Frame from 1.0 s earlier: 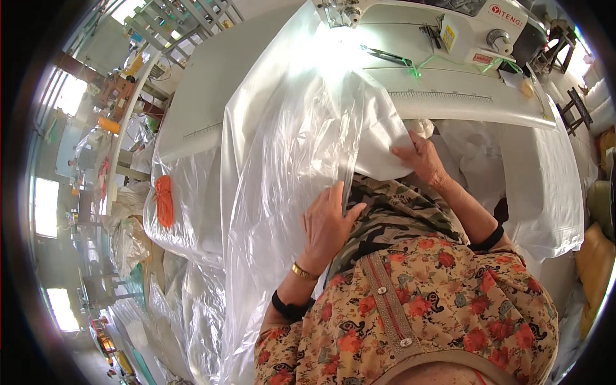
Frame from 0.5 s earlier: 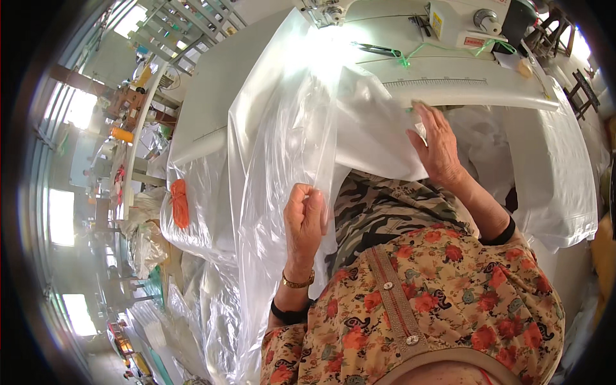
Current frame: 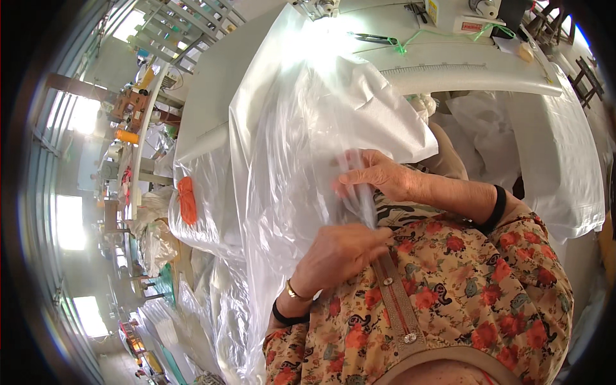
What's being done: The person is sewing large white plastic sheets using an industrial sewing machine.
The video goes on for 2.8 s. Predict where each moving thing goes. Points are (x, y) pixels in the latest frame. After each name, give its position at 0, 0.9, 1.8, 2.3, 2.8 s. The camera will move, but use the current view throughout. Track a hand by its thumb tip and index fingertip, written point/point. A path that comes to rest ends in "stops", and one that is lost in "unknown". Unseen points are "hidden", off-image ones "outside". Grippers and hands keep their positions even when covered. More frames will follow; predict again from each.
translucent plastic sheet: (300, 149) (299, 170) (280, 183) (294, 186) (294, 187)
left hand: (377, 245)/(382, 235) (361, 227)/(357, 219) (317, 231)/(323, 234) (291, 234)/(295, 237) (286, 243)/(292, 244)
right hand: (342, 173)/(333, 169) (367, 258)/(372, 229) (343, 221)/(346, 229) (349, 234)/(358, 240) (385, 165)/(384, 150)

